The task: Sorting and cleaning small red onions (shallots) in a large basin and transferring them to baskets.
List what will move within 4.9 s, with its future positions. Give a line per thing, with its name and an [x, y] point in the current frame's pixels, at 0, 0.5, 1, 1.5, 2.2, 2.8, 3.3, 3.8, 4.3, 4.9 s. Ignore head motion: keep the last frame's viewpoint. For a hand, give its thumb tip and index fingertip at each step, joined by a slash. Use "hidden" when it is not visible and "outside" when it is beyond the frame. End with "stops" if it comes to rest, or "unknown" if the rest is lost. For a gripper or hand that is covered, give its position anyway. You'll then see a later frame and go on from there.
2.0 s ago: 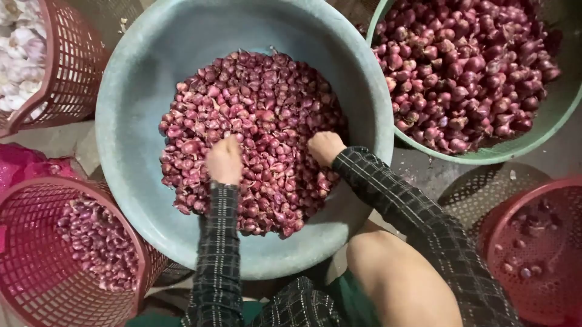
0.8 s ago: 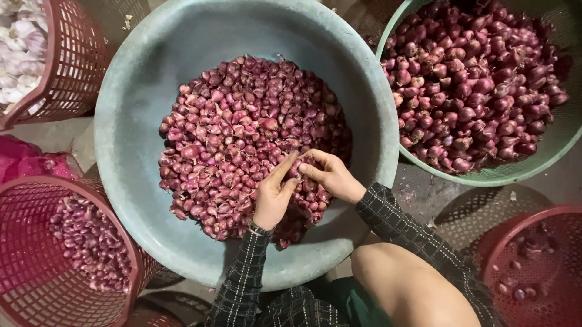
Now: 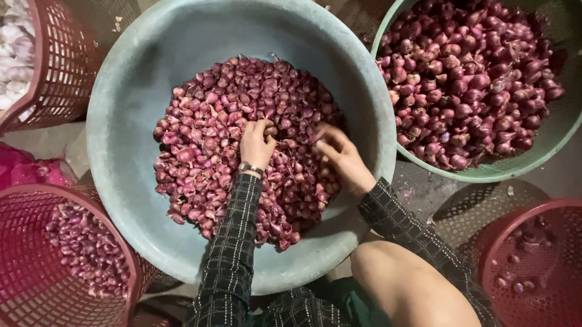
small dark shallot: [270, 131] [296, 160] hidden hidden hidden hidden hidden hidden hidden hidden
round pink shallot: hidden hidden hidden hidden [280, 182] [299, 179] [314, 186] [325, 174] [326, 164] [321, 160]
left hand: [271, 138]/[271, 125] [297, 171]/[295, 151] [282, 155]/[279, 134] [297, 161]/[299, 150] [276, 183]/[279, 168] [285, 190]/[285, 169] [279, 172]/[278, 172] [266, 164]/[266, 155] [277, 161]/[273, 152] [296, 177]/[292, 163]
right hand: [318, 142]/[318, 129] [307, 155]/[303, 159] [340, 143]/[330, 138] [522, 215]/[518, 211] [280, 201]/[274, 167] [306, 164]/[293, 171] [308, 154]/[296, 171] [316, 151]/[309, 152] [329, 142]/[321, 159] [324, 142]/[314, 154]

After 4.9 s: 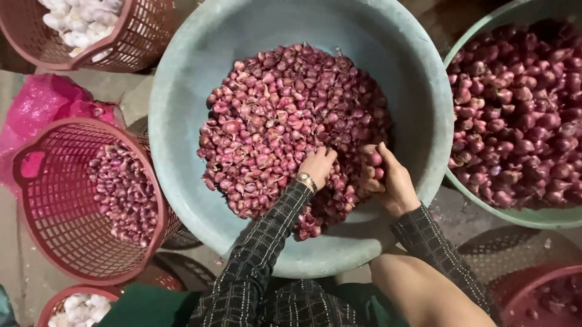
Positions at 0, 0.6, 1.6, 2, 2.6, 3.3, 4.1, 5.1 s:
round pink shallot: [374, 159] [363, 168] hidden hidden hidden hidden hidden hidden
large red shallot: [231, 127] hidden [339, 173] hidden hidden hidden hidden hidden
left hand: [331, 172]/[331, 157] [239, 141]/[232, 121] [331, 165]/[340, 157] [342, 145]/[349, 122] [280, 105]/[276, 96] [359, 153]/[362, 138] [336, 140]/[337, 138] [363, 144]/[362, 137]
right hand: [383, 142]/[369, 152] [367, 151]/[357, 148] [337, 186]/[338, 170] [519, 139]/outside [339, 190]/[341, 185] [361, 158]/[365, 139] [352, 180]/[345, 169] [364, 158]/[374, 137]

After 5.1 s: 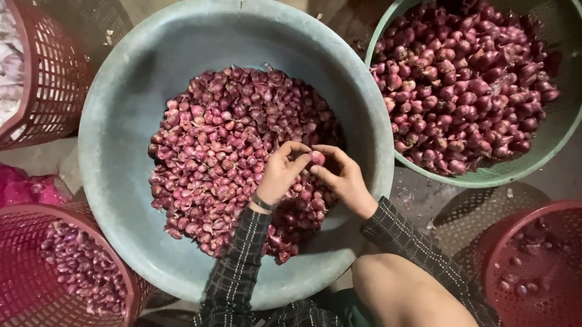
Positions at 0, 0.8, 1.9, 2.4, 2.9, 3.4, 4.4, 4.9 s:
round pink shallot: [316, 158] hidden hidden [320, 189] [333, 186] hidden hidden hidden
pink shallot: hidden hidden hidden hidden [265, 134] [285, 158] [299, 169] [301, 172]
left hand: [308, 155]/[307, 148] [326, 177]/[328, 163] [221, 119]/[221, 119] [263, 129]/[264, 122] [256, 139]/[257, 131] [280, 167]/[281, 143] [303, 181]/[298, 156] [307, 185]/[303, 161]
right hand: [311, 170]/[315, 147] [341, 142]/[328, 149] [328, 161]/[322, 151] [314, 168]/[309, 164] [327, 155]/[314, 156] [316, 163]/[312, 147] [316, 163]/[318, 151] [306, 177]/[306, 167]

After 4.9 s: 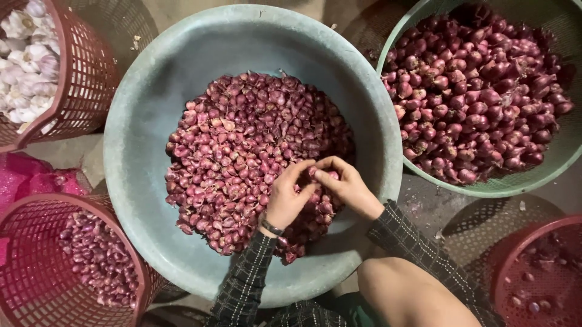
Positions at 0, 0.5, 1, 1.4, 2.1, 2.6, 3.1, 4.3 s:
pink shallot: [311, 173] [322, 178] [347, 188] hidden hidden hidden hidden hidden
red shallot: hidden hidden [259, 129] [302, 160] hidden hidden hidden hidden
left hand: [316, 186]/[314, 162] [331, 191]/[320, 167] [256, 137]/[256, 125] [299, 158]/[306, 153] [299, 150]/[297, 147] [218, 250]/[219, 220] [191, 249]/[186, 235] [185, 252]/[181, 238]
right hand: [315, 178]/[315, 168] [324, 162]/[325, 173] [334, 154]/[322, 159] [324, 159]/[312, 155] [438, 140]/[442, 129] [313, 144]/[303, 121] [240, 126]/[244, 118] [237, 103]/[233, 97]

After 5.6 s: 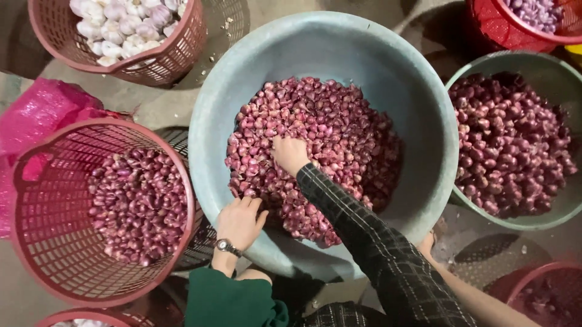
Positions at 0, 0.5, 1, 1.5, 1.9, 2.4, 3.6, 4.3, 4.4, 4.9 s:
handful of red shallots: hidden hidden hidden hidden hidden [386, 123] hidden [356, 149] [359, 149] [370, 148]
left hand: [266, 212]/[259, 202] [268, 210]/[261, 200] [265, 210]/[262, 198] [267, 210]/[263, 198] [266, 210]/[262, 198] [266, 209]/[263, 198] [271, 218]/[272, 204] stops
right hand: [273, 152]/[282, 147] [294, 138]/[299, 133] [313, 136]/[309, 138] [374, 120]/[378, 110] [324, 153]/[324, 147] [378, 130]/[384, 129] [317, 147]/[325, 133] [358, 137]/[354, 133] [353, 143]/[348, 136] [381, 124]/[376, 134]

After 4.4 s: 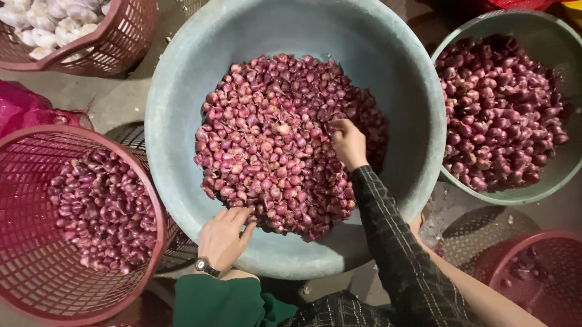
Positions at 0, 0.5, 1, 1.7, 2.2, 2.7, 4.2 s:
handful of red shallots: [341, 142] [354, 142] [321, 163] [325, 144] [327, 131] [283, 168] hidden
right hand: [335, 134]/[330, 126] [364, 115]/[359, 125] [317, 163]/[323, 156] [317, 127]/[320, 121] [316, 137]/[322, 128] [277, 164]/[275, 157] [332, 131]/[336, 131]

